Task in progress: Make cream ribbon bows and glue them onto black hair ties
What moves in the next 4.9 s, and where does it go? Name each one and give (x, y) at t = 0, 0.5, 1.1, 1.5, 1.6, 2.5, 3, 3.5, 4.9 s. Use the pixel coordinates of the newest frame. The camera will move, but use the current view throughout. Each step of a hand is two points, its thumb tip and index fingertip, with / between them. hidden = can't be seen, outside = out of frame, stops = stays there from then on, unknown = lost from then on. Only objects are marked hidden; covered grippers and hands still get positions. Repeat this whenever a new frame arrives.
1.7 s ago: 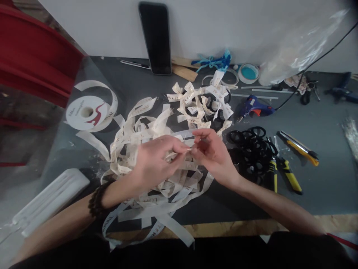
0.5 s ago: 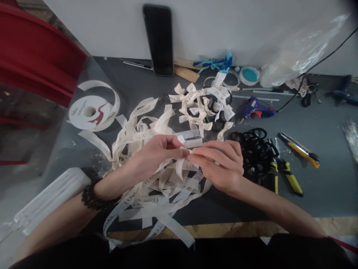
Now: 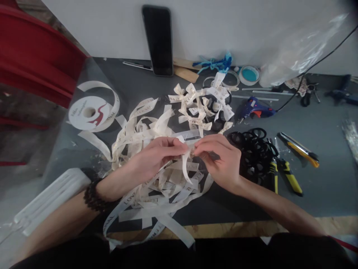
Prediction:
left hand: (188, 148)/(183, 153) (187, 141)/(179, 145) (195, 153)/(190, 135) (189, 143)/(187, 149) (189, 142)/(187, 147) (193, 153)/(191, 149) (193, 153)/(192, 150) (192, 149)/(188, 143) (195, 156)/(191, 144)
right hand: (198, 148)/(195, 155) (200, 145)/(202, 146) (197, 144)/(200, 145) (196, 145)/(199, 145) (195, 147)/(199, 146) (197, 146)/(199, 142) (200, 143)/(204, 140) (192, 153)/(193, 144) (191, 149)/(192, 145)

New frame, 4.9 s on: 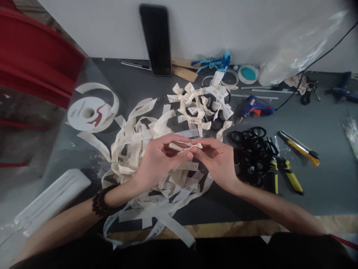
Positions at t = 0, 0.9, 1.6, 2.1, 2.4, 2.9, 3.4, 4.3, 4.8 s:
cream ribbon bow: (190, 147) (190, 153) (191, 154) (190, 155) (188, 144) (189, 143) (191, 146) (189, 142) (188, 147)
left hand: (193, 156)/(190, 143) (193, 156)/(190, 155) (196, 158)/(194, 164) (195, 160)/(190, 168) (192, 149)/(188, 154) (188, 146)/(187, 142) (188, 147)/(188, 149) (185, 138)/(188, 138) (191, 157)/(187, 152)
right hand: (190, 149)/(191, 144) (195, 142)/(195, 145) (194, 143)/(194, 147) (194, 142)/(195, 145) (196, 142)/(193, 136) (189, 148)/(190, 142) (188, 149)/(188, 148) (191, 144)/(194, 144) (188, 150)/(190, 152)

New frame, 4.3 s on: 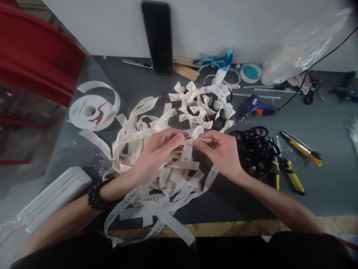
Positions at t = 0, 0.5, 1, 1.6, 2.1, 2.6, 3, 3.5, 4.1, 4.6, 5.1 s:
cream ribbon bow: (190, 141) (189, 146) (189, 142) (194, 160) (192, 150) (188, 150) (189, 153) (185, 146) (186, 145) stops
left hand: (186, 137)/(189, 137) (193, 156)/(188, 151) (189, 147)/(187, 148) (197, 166)/(192, 169) (189, 148)/(187, 149) (186, 150)/(187, 154) (187, 151)/(185, 156) (182, 137)/(179, 147) (190, 150)/(186, 150) (190, 144)/(187, 148) (187, 137)/(182, 146)
right hand: (193, 143)/(195, 143) (189, 149)/(192, 151) (189, 148)/(192, 146) (193, 147)/(192, 149) (201, 138)/(200, 135) (188, 151)/(189, 154) (187, 154)/(188, 156) (187, 150)/(189, 150) (188, 151)/(188, 152) (192, 146)/(193, 146) (197, 140)/(198, 141)

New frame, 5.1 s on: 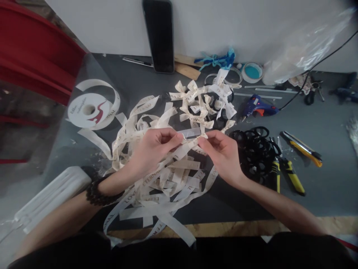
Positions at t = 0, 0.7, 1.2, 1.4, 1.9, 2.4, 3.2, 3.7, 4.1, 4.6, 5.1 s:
cream ribbon bow: (190, 143) (188, 147) (190, 150) (191, 151) (190, 149) (191, 153) (191, 152) (190, 144) (192, 143) (192, 146) (192, 148)
left hand: (188, 137)/(183, 146) (192, 148)/(194, 144) (193, 154)/(185, 151) (193, 154)/(188, 153) (192, 152)/(184, 153) (193, 155)/(194, 144) (193, 155)/(197, 136) (190, 142)/(188, 137) (190, 147)/(189, 144) (184, 145)/(190, 143) (184, 147)/(189, 147)
right hand: (198, 139)/(199, 141) (193, 148)/(194, 146) (191, 149)/(194, 150) (192, 149)/(193, 151) (193, 148)/(194, 151) (194, 150)/(194, 151) (193, 149)/(193, 152) (195, 145)/(194, 149) (194, 146)/(195, 147) (196, 143)/(196, 145) (194, 145)/(195, 153)

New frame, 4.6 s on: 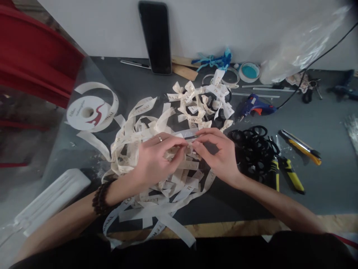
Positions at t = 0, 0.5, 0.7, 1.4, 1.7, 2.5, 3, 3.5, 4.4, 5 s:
left hand: (182, 145)/(187, 144) (182, 147)/(186, 148) (182, 148)/(187, 148) (191, 150)/(188, 146) (183, 147)/(187, 145) (186, 149)/(189, 151) (186, 151)/(192, 154) (181, 144)/(185, 146) (185, 141)/(185, 133) (188, 148)/(183, 142)
right hand: (194, 143)/(193, 145) (191, 146)/(193, 153) (187, 151)/(191, 154) (192, 145)/(191, 151) (190, 146)/(190, 151) (189, 147)/(190, 155) (190, 144)/(190, 153) (189, 149)/(190, 152) (192, 147)/(197, 137) (188, 152)/(190, 145)

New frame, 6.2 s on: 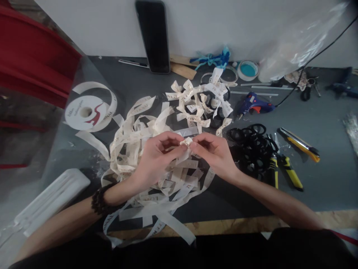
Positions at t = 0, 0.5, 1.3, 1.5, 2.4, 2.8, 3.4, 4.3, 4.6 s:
left hand: (188, 147)/(185, 143) (189, 148)/(184, 141) (183, 149)/(186, 143) (183, 149)/(185, 143) (190, 149)/(185, 141) (184, 141)/(178, 133) (185, 142)/(178, 133) (189, 146)/(189, 143) (187, 145)/(186, 145)
right hand: (189, 145)/(191, 148) (190, 145)/(191, 147) (188, 147)/(189, 150) (188, 147)/(187, 149) (191, 143)/(190, 145) (191, 143)/(191, 138) (190, 142)/(194, 134) (194, 147)/(190, 135) (197, 144)/(189, 139)

